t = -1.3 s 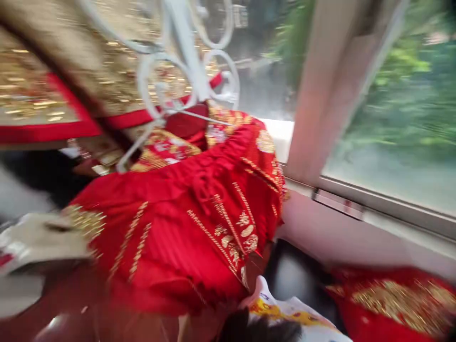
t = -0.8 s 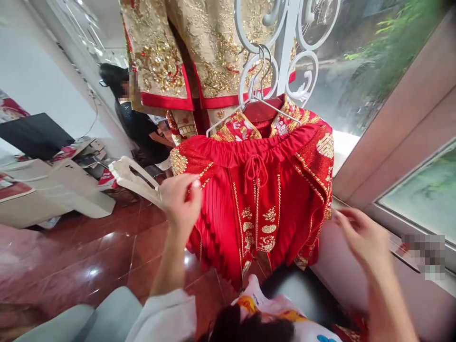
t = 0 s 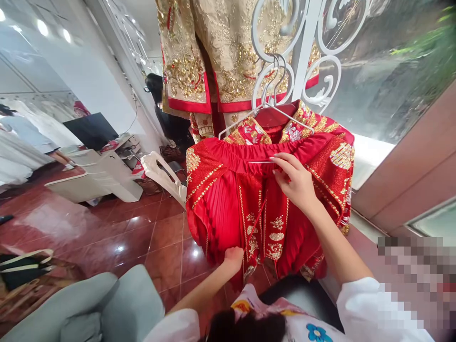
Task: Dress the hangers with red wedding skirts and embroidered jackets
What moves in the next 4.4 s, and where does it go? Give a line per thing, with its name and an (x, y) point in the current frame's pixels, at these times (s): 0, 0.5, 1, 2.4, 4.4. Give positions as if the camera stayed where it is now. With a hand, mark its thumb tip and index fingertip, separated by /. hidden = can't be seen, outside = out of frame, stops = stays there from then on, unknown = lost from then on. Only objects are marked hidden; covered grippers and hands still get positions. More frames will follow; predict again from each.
red pleated embroidered skirt: (255, 204) (263, 203) (264, 211) (263, 209) (268, 233)
left hand: (248, 262)/(243, 260) (267, 184)/(271, 173) (278, 281)/(268, 282) (255, 190)/(251, 196) (203, 176)/(212, 169)
right hand: (281, 173)/(272, 162) (275, 181)/(269, 176) (276, 217)/(266, 208) (262, 201)/(262, 208) unknown

